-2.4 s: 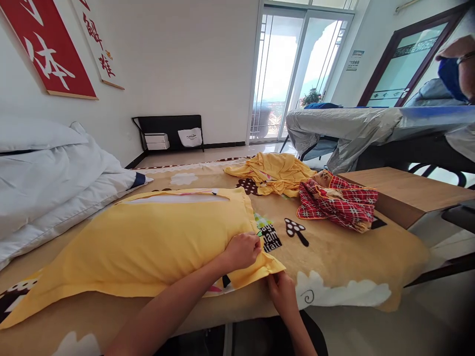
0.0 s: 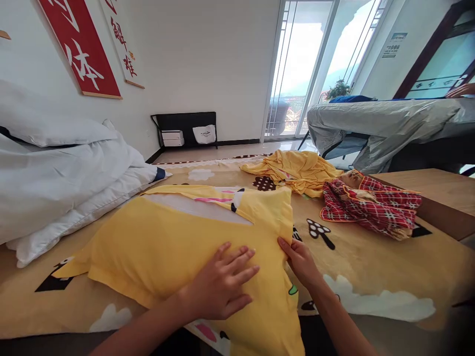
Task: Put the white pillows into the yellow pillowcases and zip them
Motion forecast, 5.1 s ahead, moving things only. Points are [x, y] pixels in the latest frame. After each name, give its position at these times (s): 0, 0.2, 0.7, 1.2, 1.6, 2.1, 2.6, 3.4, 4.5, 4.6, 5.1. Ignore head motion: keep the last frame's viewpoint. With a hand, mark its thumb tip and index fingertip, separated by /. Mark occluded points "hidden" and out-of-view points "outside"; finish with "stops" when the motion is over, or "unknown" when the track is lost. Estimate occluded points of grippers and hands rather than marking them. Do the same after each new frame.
pillow in yellow pillowcase: [193, 252] [193, 249] [198, 255] [200, 252] [207, 252] [243, 182] [220, 203] [210, 219] [217, 221] [215, 220] [212, 222]
left hand: [249, 289]/[258, 263] [236, 238]/[239, 226] [237, 214]/[236, 209] [211, 200]/[219, 189] [196, 196]/[207, 192] [206, 33]/[221, 49] [183, 252]/[192, 240] [171, 274]/[185, 261] [211, 252]/[218, 228] [214, 259]/[221, 230] [202, 280]/[210, 265]
right hand: [278, 238]/[271, 242] [277, 241]/[276, 249] [269, 228]/[274, 238] [273, 219]/[265, 221] [289, 213]/[270, 214] [284, 73]/[295, 78] [181, 227]/[173, 225] [233, 271]/[215, 262] [236, 292]/[219, 291] [237, 289]/[220, 287] [238, 265]/[232, 260]

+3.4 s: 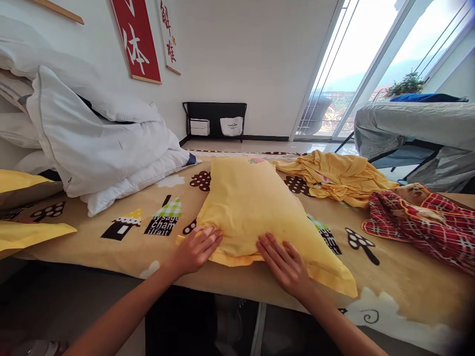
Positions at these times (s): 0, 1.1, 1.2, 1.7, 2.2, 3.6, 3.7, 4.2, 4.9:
left hand: [211, 248]/[224, 240] [245, 237]/[256, 216] [248, 244]/[259, 219] [236, 260]/[244, 249] [237, 241]/[236, 247] [268, 249]/[263, 249] [269, 247]/[262, 252] [299, 272]/[292, 246] [302, 261]/[288, 258]
right hand: [271, 259]/[255, 246] [272, 278]/[256, 273] [273, 276]/[257, 270] [275, 254]/[269, 249] [276, 252]/[271, 256] [298, 256]/[294, 254] [305, 259]/[300, 250] [316, 257]/[310, 256] [316, 267]/[316, 267]

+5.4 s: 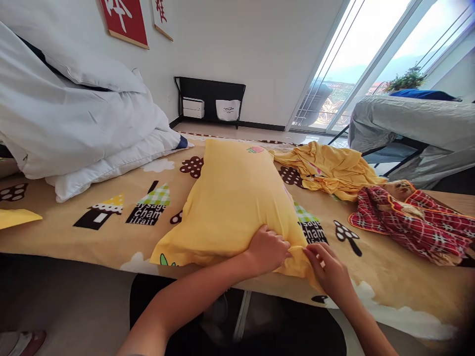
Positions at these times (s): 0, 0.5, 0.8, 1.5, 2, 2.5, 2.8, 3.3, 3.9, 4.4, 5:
left hand: [293, 257]/[282, 252] [299, 262]/[291, 251] [272, 266]/[280, 249] [197, 243]/[203, 242] [203, 239]/[199, 245] [196, 221]/[192, 229] [194, 207]/[187, 217] [191, 193]/[184, 204] [198, 197]/[193, 205] [220, 203]/[208, 204] [202, 199]/[196, 205]
right hand: [308, 250]/[308, 253] [307, 259]/[308, 260] [311, 255]/[313, 266] [239, 242]/[235, 234] [244, 233]/[243, 240] [246, 231]/[247, 237] [247, 232]/[247, 240] [247, 234]/[247, 242] [247, 234]/[247, 242] [253, 241]/[248, 242] [303, 243]/[301, 234]

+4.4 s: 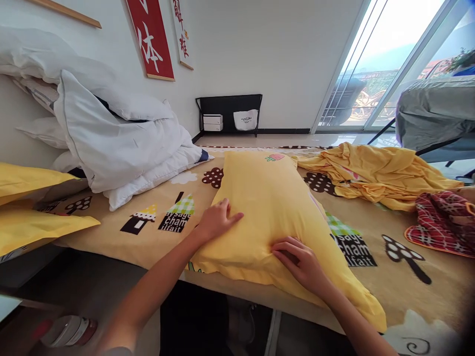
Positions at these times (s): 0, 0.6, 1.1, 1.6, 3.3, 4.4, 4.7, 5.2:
pillow in yellow pillowcase: [263, 212] [264, 213] [265, 212] [293, 196] [287, 204] [252, 222] [252, 218] [245, 229]
left hand: [240, 213]/[229, 213] [222, 208]/[217, 214] [230, 194]/[226, 205] [286, 116]/[261, 146] [151, 84]/[131, 111] [180, 194]/[179, 193] [181, 186]/[182, 192] [172, 191]/[171, 192]
right hand: [276, 253]/[271, 255] [339, 260]/[337, 251] [273, 253]/[261, 238] [339, 259]/[321, 241] unknown

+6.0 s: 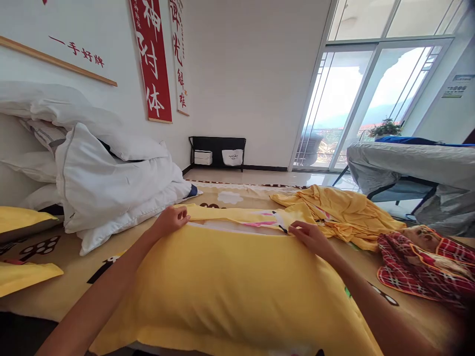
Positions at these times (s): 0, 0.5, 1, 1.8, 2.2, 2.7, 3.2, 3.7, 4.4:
pillow in yellow pillowcase: [234, 277] [229, 274] [235, 244] [234, 292] [231, 296] [232, 292] [230, 295] [233, 294] [231, 239]
left hand: [190, 218]/[185, 221] [182, 208]/[183, 213] [175, 183]/[170, 192] [181, 217]/[174, 225] [191, 231]/[188, 233] [209, 215]/[203, 219] [211, 219]/[198, 221] [178, 229]/[176, 229] [153, 181]/[167, 177]
right hand: [286, 232]/[289, 236] [294, 219]/[295, 225] [292, 189]/[293, 193] [287, 233]/[301, 243] [277, 239]/[279, 239] [268, 217]/[272, 224] [266, 219]/[270, 225] [295, 238]/[298, 241] [303, 190]/[288, 182]

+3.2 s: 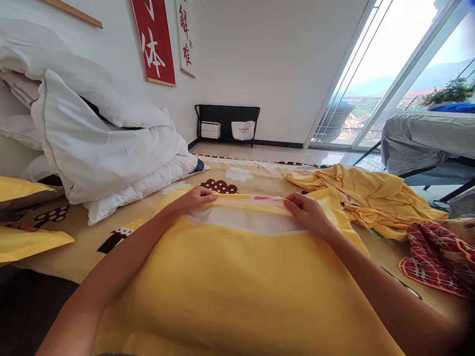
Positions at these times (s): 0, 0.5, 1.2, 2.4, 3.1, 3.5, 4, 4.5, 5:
pillow in yellow pillowcase: [237, 277] [239, 271] [241, 223] [231, 260] [243, 196] [241, 208] [243, 222] [258, 224] [261, 226]
left hand: [219, 199]/[203, 200] [183, 206]/[180, 207] [148, 152]/[166, 147] [172, 195]/[176, 197] [116, 161]/[123, 168] [100, 140]/[103, 157] [103, 150]/[95, 158] [303, 160]/[289, 147] [302, 155]/[297, 150]
right hand: [284, 202]/[288, 209] [313, 222]/[315, 226] [342, 168]/[320, 158] [326, 224]/[317, 229] [378, 181]/[372, 179] [390, 157]/[379, 166] [439, 165]/[429, 170] unknown

